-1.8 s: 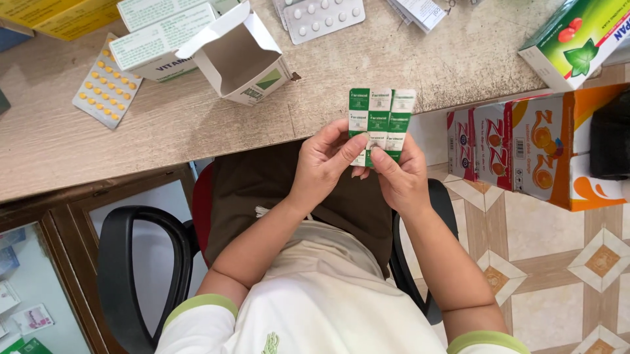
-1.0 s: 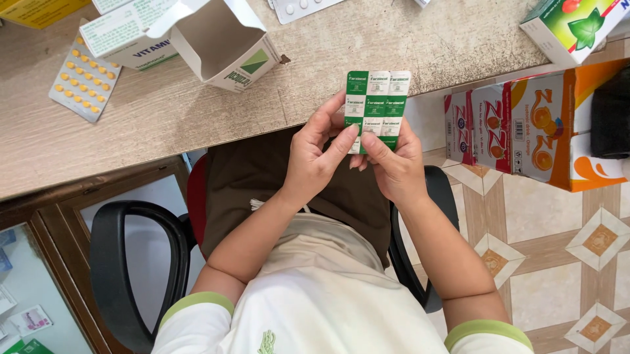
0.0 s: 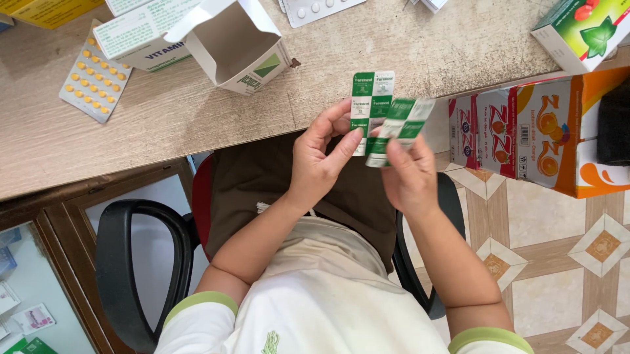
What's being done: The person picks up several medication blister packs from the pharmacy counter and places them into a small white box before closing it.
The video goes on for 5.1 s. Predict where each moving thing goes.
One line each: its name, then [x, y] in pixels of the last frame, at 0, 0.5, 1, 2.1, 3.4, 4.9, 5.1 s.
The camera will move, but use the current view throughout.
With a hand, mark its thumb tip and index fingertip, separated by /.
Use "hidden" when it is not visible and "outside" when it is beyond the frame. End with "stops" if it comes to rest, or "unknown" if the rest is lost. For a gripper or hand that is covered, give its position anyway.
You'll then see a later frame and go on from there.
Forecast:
left hand: [358, 136]/[354, 101] [350, 179]/[350, 178] outside [350, 126]/[355, 104] [362, 136]/[356, 95] [373, 116]/[391, 84] [371, 111]/[387, 83]
right hand: [397, 144]/[386, 126] [396, 136]/[389, 121] [391, 140]/[377, 125] [397, 133]/[388, 111] [377, 139]/[368, 116] [388, 133]/[375, 119] [393, 129]/[378, 114]

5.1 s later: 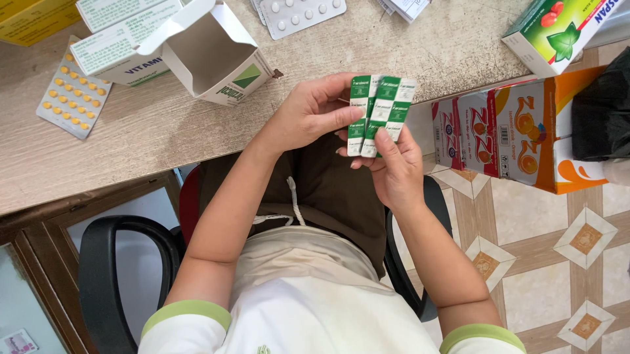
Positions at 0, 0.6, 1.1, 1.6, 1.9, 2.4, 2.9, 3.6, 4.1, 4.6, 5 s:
left hand: [359, 113]/[374, 84] [356, 113]/[370, 83] [353, 107]/[364, 79] [351, 106]/[366, 75] stops

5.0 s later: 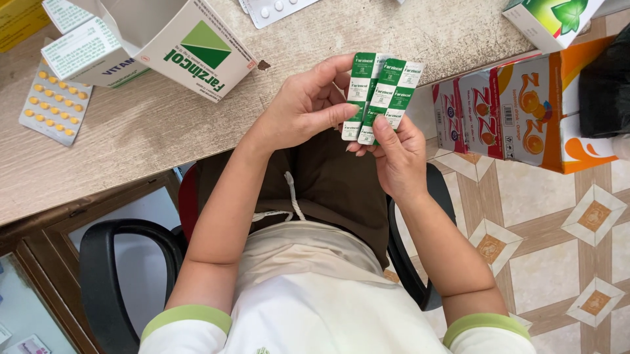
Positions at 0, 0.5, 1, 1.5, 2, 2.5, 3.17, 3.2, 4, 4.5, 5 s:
green and white Farzincol blister packs: [380, 98] [382, 96] [386, 96] [386, 95] [386, 95] [368, 105] stops
left hand: [354, 112]/[363, 58] [353, 107]/[365, 79] [353, 105]/[368, 77] [354, 102]/[368, 72] [354, 102]/[367, 70] [364, 114]/[371, 60] [362, 107]/[366, 75] stops
right hand: [384, 118]/[367, 113] [388, 117]/[373, 109] [393, 118]/[376, 107] [391, 118]/[375, 109] [388, 119]/[375, 110] [369, 129]/[365, 121] stops

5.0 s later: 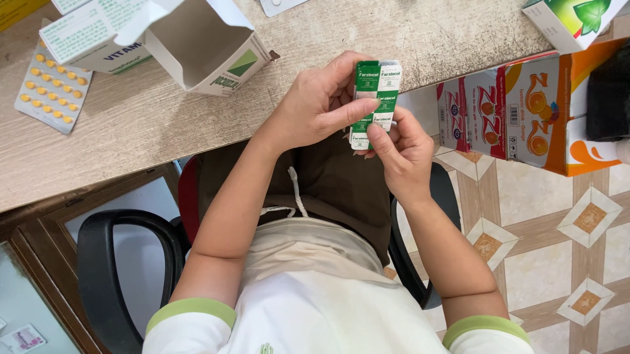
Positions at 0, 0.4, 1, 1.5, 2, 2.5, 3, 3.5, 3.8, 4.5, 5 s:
green and white Farzincol blister packs: [375, 104] [379, 102] [381, 102] [388, 98] [398, 92] stops
left hand: [372, 103]/[374, 73] [368, 95]/[377, 67] [368, 94]/[377, 67] [365, 95]/[380, 64] [360, 83]/[372, 50] [364, 101]/[373, 49] [365, 100]/[374, 51] [366, 101]/[378, 72] [364, 95]/[376, 69] [362, 94]/[375, 67] [359, 93]/[376, 65]
right hand: [373, 129]/[373, 109] [379, 124]/[374, 109] [379, 124]/[374, 108] [388, 120]/[379, 111] [412, 114]/[407, 105] [403, 114]/[396, 105] [409, 112]/[402, 102] stops

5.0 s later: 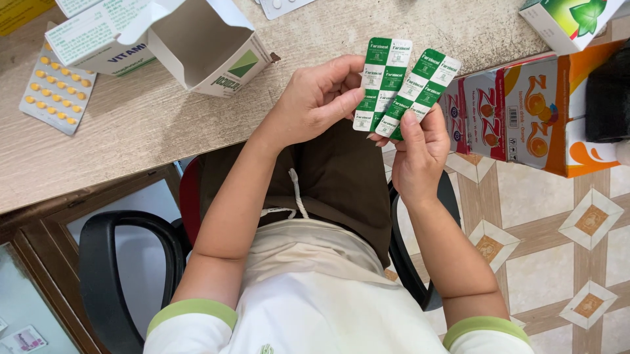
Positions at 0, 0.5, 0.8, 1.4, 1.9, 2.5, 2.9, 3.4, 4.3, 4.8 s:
green and white Farzincol blister packs: [400, 88] [400, 90] [400, 90] [400, 91] [399, 90] [395, 93] [406, 88] [416, 83] stops
left hand: [361, 93]/[377, 65] [364, 96]/[377, 70] [364, 96]/[377, 65] [365, 95]/[378, 65] [363, 96]/[377, 63] [365, 99]/[378, 67] [360, 65]/[367, 41] [396, 23]/outside unknown

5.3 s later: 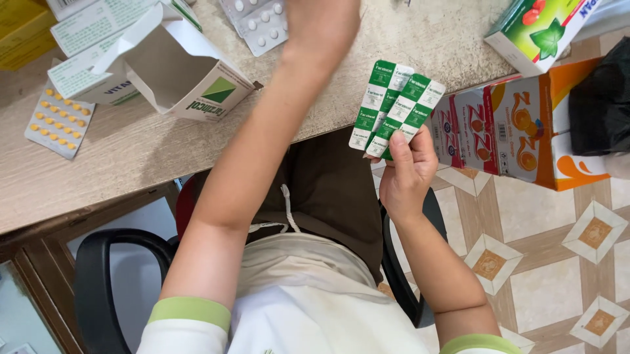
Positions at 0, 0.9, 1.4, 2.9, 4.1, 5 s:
left hand: outside/[347, 7] [371, 112]/[379, 86] [372, 118]/[373, 91] [357, 106]/[364, 66] [357, 115]/[358, 55] [358, 120]/[375, 81]

